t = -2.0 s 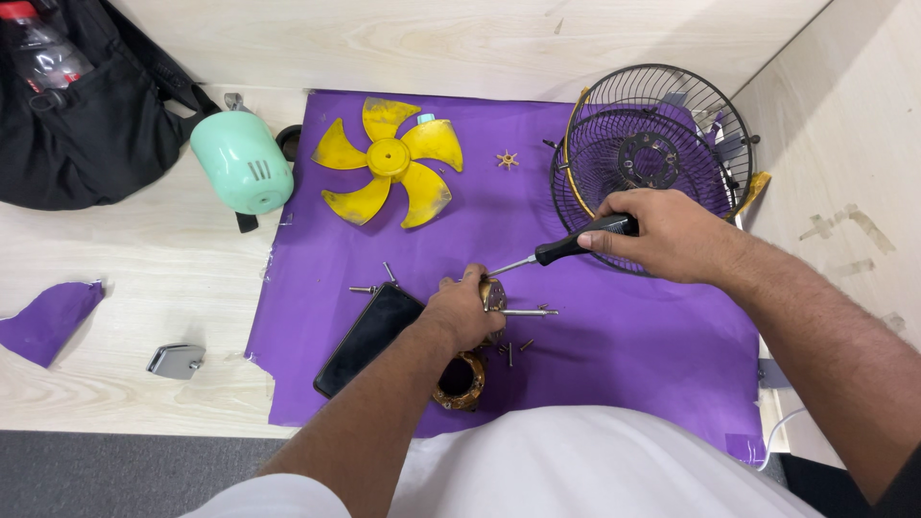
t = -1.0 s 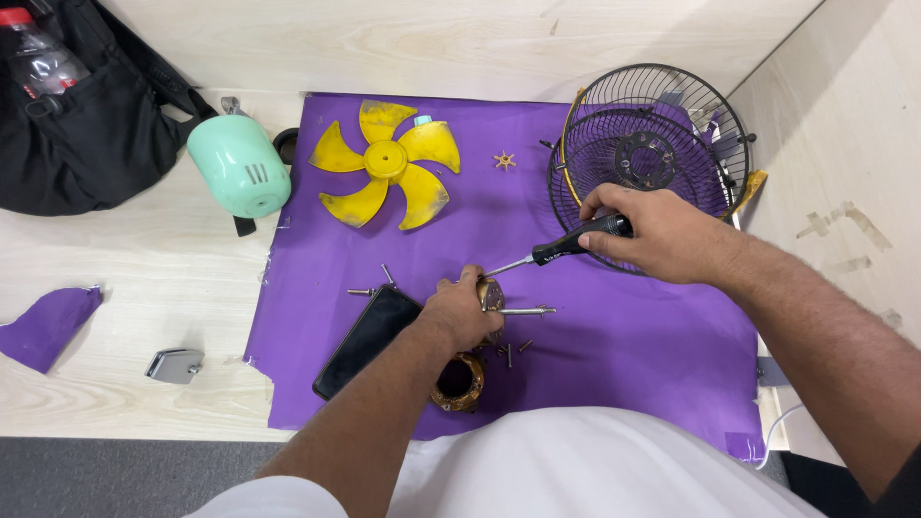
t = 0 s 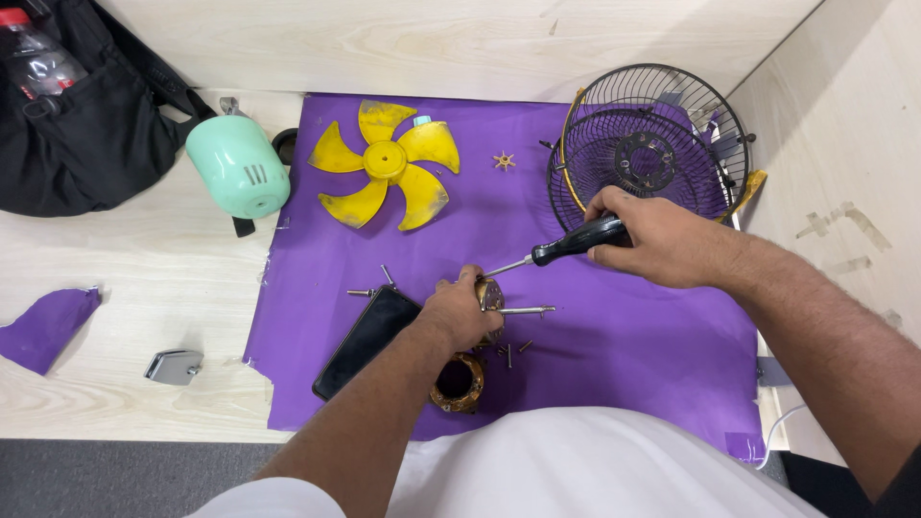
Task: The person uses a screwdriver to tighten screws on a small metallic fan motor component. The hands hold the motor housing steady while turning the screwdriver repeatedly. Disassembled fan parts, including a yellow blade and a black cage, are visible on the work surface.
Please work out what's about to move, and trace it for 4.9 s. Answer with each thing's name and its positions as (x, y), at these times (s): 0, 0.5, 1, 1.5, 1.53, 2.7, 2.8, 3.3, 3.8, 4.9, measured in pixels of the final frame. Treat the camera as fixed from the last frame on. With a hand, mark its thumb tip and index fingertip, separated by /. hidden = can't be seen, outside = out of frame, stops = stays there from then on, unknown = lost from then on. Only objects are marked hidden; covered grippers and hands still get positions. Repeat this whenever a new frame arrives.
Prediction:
right hand: (587, 258)/(596, 228) (588, 264)/(595, 223) (583, 265)/(598, 230) (588, 246)/(611, 240) (587, 247)/(607, 239) (583, 243)/(616, 255) (589, 235)/(624, 268) (583, 248)/(604, 238) (583, 223)/(617, 253) (590, 211)/(627, 251)

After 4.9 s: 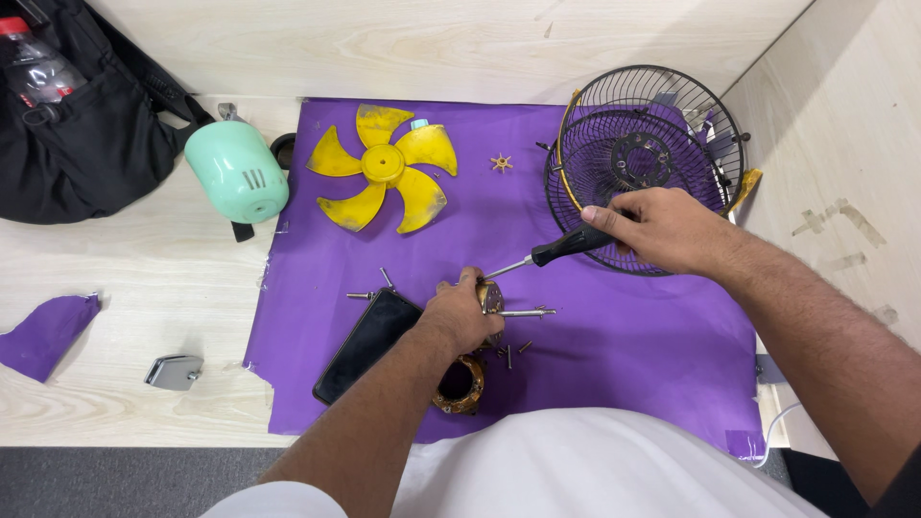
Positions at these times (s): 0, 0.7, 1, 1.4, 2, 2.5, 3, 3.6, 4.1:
right hand: (587, 212)/(625, 252) (596, 237)/(600, 222) (588, 230)/(606, 226) (587, 201)/(613, 244) (600, 202)/(571, 165) (616, 204)/(575, 201) (593, 200)/(594, 222) (583, 238)/(581, 215) (579, 227)/(585, 218)

